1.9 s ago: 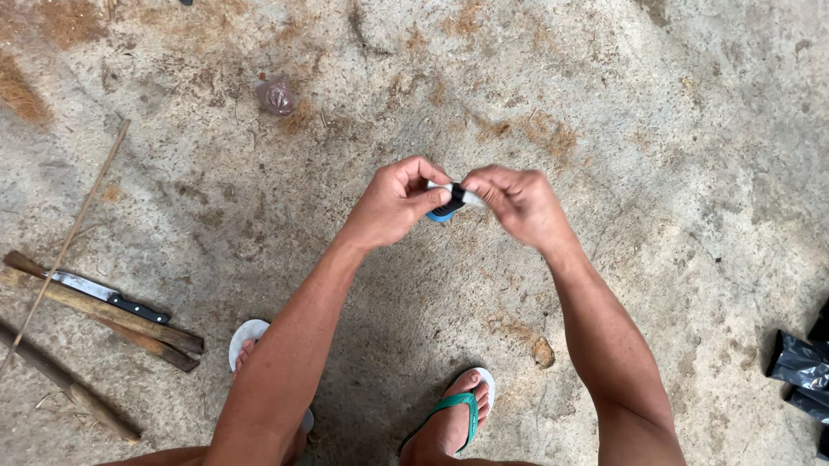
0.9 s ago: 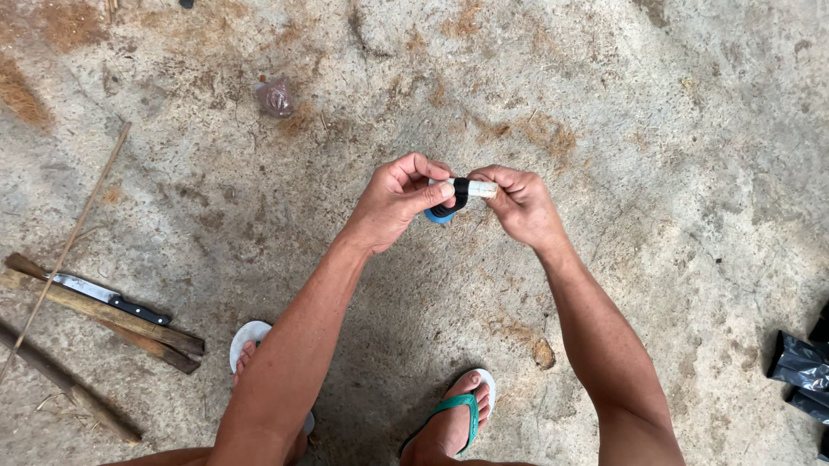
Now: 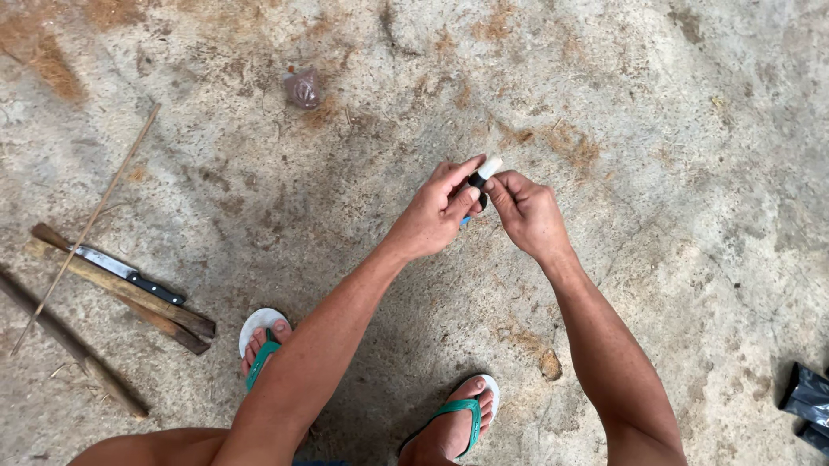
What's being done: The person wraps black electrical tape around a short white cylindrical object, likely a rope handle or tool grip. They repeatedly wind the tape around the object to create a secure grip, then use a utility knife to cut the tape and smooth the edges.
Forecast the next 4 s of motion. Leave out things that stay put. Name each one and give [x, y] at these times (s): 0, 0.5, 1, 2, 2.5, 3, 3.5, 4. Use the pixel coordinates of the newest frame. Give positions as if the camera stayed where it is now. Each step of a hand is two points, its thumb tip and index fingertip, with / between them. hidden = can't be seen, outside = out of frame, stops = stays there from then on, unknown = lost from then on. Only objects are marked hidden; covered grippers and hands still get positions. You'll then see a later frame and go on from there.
short white tube with black band: [477, 180] [484, 195] [469, 188] [480, 213] [478, 193] [465, 188] [477, 213] [485, 213]
left hand: [474, 195]/[482, 159] [470, 198]/[476, 192] [459, 192]/[462, 184] [465, 213]/[469, 207] [462, 198]/[466, 194] [458, 196]/[459, 192] [467, 212]/[468, 210] [470, 212]/[474, 206]
right hand: [488, 188]/[487, 192] [487, 207]/[479, 205] [473, 217]/[468, 215] [487, 202]/[480, 202] [483, 214]/[479, 216] [481, 210]/[476, 209] [490, 203]/[484, 205] [494, 200]/[487, 201]

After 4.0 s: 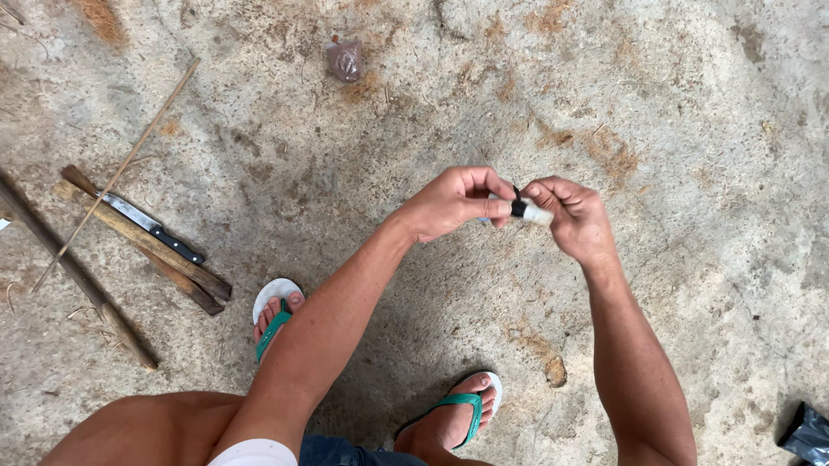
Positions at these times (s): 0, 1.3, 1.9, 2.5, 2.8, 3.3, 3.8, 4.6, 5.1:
short white tube with black band: [518, 210] [405, 161] [395, 162] [396, 174] [396, 179] [397, 189] [389, 183] [374, 140] [381, 113]
black utility knife with red end: hidden hidden outside outside outside outside outside [453, 163] [452, 177]
left hand: [504, 207]/[508, 201] [415, 158]/[420, 157] [396, 168]/[388, 158] [404, 194]/[395, 188] [403, 194]/[395, 186] [403, 191]/[395, 183] [394, 187]/[386, 181] [384, 133]/[387, 147] [395, 106]/[400, 121]
right hand: [528, 198]/[520, 198] [480, 202]/[482, 194] [384, 112]/[382, 98] outside outside [376, 14]/outside [405, 42]/[416, 34] [464, 177]/[453, 170] [468, 194]/[462, 190]

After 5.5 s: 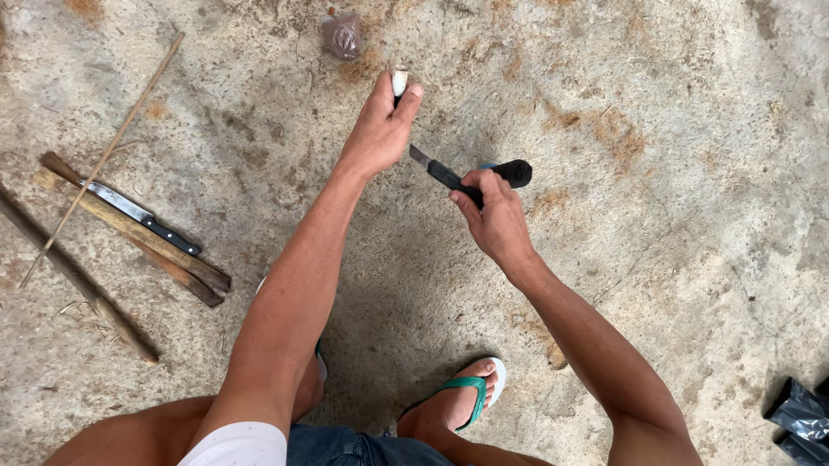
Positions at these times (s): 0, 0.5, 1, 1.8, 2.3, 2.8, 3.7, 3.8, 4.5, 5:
short white tube with black band: [398, 96] [420, 102] [420, 111] [465, 144] [479, 148] [479, 149] [402, 116] [368, 109] [324, 153] [335, 144]
black utility knife with red end: [455, 181] [472, 168] [488, 178] [531, 178] [538, 161] [536, 167] [568, 153] [561, 148] [405, 72] [296, 48]
left hand: [416, 87]/[412, 98] [443, 101]/[432, 103] [444, 109]/[437, 113] [478, 145]/[486, 147] [506, 156]/[495, 162] [500, 151]/[499, 167] [420, 105]/[423, 95] [386, 104]/[382, 88] [350, 171]/[331, 153] [362, 172]/[354, 155]
right hand: [453, 199]/[465, 189] [466, 188]/[474, 129] [492, 189]/[484, 136] [534, 179]/[514, 126] [542, 183]/[533, 128] [540, 186]/[535, 133] [572, 171]/[579, 131] [564, 166]/[571, 127] [413, 100]/[420, 67] [314, 81]/[310, 55]

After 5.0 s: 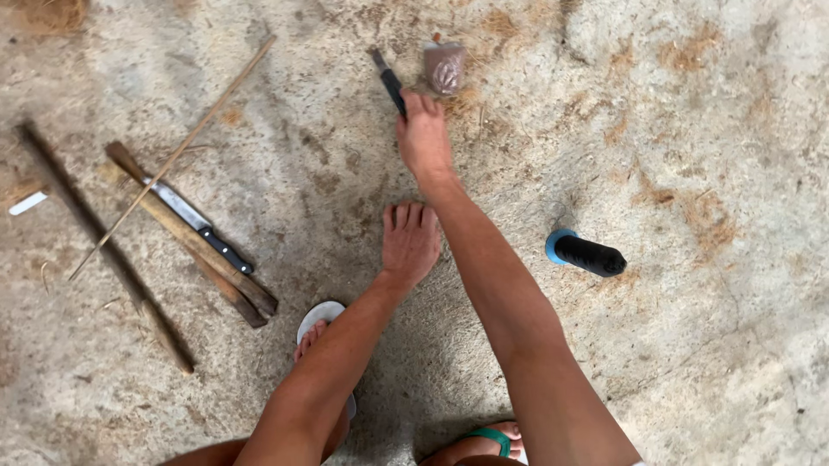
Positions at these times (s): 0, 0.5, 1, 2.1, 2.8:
short white tube with black band: [434, 243] [448, 235] [474, 308] [474, 308] hidden
black thread spool with blue base: [587, 255] [587, 255] [585, 263] [600, 211] [567, 177]
black utility knife with red end: [396, 96] [404, 126] stops
left hand: [433, 226]/[430, 209] [437, 239]/[429, 200] [557, 291]/[574, 241] [649, 260]/[670, 263] [620, 231]/[626, 223]
right hand: [402, 121]/[403, 92] [482, 165]/[487, 146] [594, 295]/[614, 256] [674, 334]/[672, 319] [681, 336]/[676, 327]

